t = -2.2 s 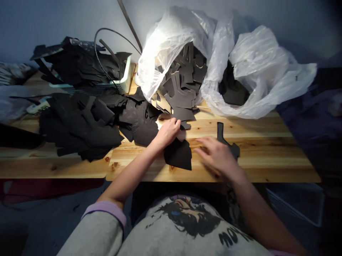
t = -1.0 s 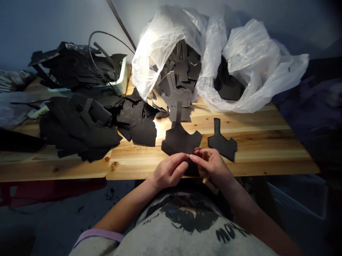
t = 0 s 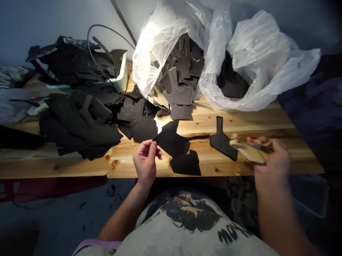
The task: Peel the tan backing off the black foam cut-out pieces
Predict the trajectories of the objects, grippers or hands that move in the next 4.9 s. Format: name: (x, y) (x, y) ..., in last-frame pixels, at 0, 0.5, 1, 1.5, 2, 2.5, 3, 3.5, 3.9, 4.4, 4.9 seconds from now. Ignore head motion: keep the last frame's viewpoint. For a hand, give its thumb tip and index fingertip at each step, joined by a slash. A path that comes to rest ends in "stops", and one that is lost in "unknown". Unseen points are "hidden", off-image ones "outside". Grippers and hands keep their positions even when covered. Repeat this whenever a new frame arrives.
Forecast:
black foam cut-out piece: (173, 140) (187, 146) (191, 162) (189, 162) (200, 173) (191, 167) (186, 163) (186, 163) (185, 162) (187, 162) (191, 162)
tan backing paper bunch: (249, 152) (213, 175) (216, 173) (216, 166) (227, 178) (218, 171) hidden hidden hidden hidden hidden
left hand: (158, 143)/(157, 144) (187, 173)/(189, 164) (176, 160)/(172, 153) (177, 165)/(175, 162) (184, 169)/(180, 165) (177, 170)/(171, 164) (175, 166)/(176, 163) (174, 166)/(176, 163) (175, 166)/(176, 163) (175, 165)/(176, 163) (190, 159)/(189, 153)
right hand: (258, 141)/(264, 145) (199, 156)/(211, 154) (206, 165)/(213, 156) (204, 165)/(208, 158) (213, 172)/(218, 170) (205, 166)/(212, 165) (196, 161)/(197, 160) (195, 159)/(194, 158) (194, 158)/(194, 157) (201, 162)/(201, 159) (202, 163)/(199, 155)

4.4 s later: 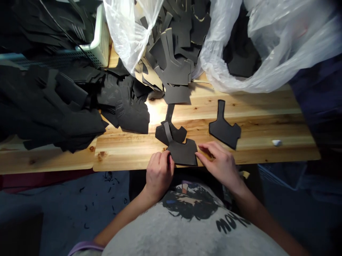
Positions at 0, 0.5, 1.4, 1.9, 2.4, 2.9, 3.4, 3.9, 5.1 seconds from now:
black foam cut-out piece: (182, 152) (187, 153) (187, 154) (187, 154) (188, 154) (188, 155) (188, 154) (177, 154) (175, 153)
left hand: (169, 156)/(171, 154) (186, 150)/(185, 143) (185, 148)/(183, 146) (184, 149)/(186, 146) (184, 149)/(187, 145) (185, 150)/(187, 144) (188, 151)/(184, 142) (170, 155)/(167, 147) (159, 132)/(168, 121)
right hand: (198, 152)/(199, 149) (199, 154)/(197, 144) (198, 157)/(194, 146) (199, 157)/(189, 151) (200, 159)/(190, 153) (199, 161)/(190, 154) (201, 161)/(193, 154) (189, 161)/(184, 148) (182, 165)/(177, 150)

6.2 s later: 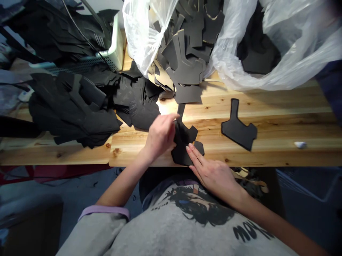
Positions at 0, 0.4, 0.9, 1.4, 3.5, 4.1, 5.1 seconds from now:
black foam cut-out piece: (185, 151) (189, 153) (192, 153) (239, 127) stops
black foam cut-out piece: (188, 95) (188, 95) (188, 95) (188, 95) (177, 130) (189, 149) (188, 148)
thin black fabric cut-out: (184, 132) (184, 132) (184, 132) (182, 134) (187, 150) stops
tan backing paper bunch: hidden hidden hidden hidden (272, 140) (218, 172) (211, 169)
left hand: (174, 127)/(181, 119) (181, 158)/(187, 143) (187, 156)/(192, 136) (171, 128)/(176, 118) (168, 138)/(166, 141) (180, 160)/(178, 156) (181, 159)/(179, 155)
right hand: (192, 164)/(188, 148) (194, 167)/(189, 152) (209, 174)/(201, 161) (264, 148)/(252, 134) (296, 133)/(289, 136) (204, 159)/(211, 160) (203, 159)/(200, 154)

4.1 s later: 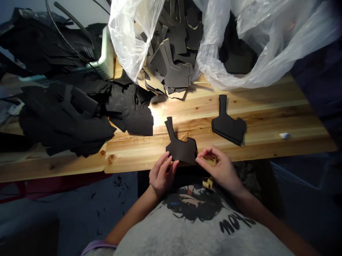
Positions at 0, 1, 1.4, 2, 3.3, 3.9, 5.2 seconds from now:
tan backing paper bunch: (210, 169) (205, 167) (203, 165) (203, 168) (203, 169) (203, 168) hidden
right hand: (197, 158)/(203, 158) (196, 158)/(193, 153) (195, 159)/(191, 154) (196, 161)/(188, 155) stops

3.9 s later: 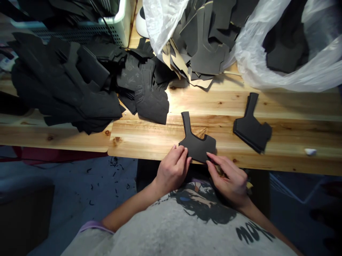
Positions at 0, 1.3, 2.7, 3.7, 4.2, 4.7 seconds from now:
black foam cut-out piece: (197, 148) (204, 145) (231, 150) outside stops
thin black fabric cut-out: hidden hidden hidden (169, 114) (219, 155) (230, 169)
tan backing paper bunch: (220, 170) hidden hidden hidden (219, 97) (218, 98)
left hand: (189, 157)/(189, 150) (204, 152)/(194, 131) (200, 136)/(204, 133) (169, 126)/(169, 123) (222, 170)/(218, 162) (205, 123)/(208, 119)
right hand: (210, 163)/(206, 155) (209, 163)/(206, 154) (219, 169)/(215, 159) (267, 142)/(263, 130) (210, 71)/(213, 75) (206, 72)/(211, 72)

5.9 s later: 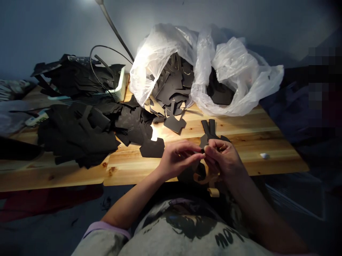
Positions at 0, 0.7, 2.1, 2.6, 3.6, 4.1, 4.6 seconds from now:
black foam cut-out piece: (197, 158) (182, 145) (191, 171) stops
tan backing paper bunch: (208, 178) hidden (217, 189) (216, 188) hidden hidden (213, 188)
left hand: (205, 157)/(202, 155) (170, 144)/(166, 149) (179, 175)/(181, 172) (179, 173)/(181, 170) (180, 173)/(181, 170) (186, 175)/(190, 164) (174, 143)/(178, 132)

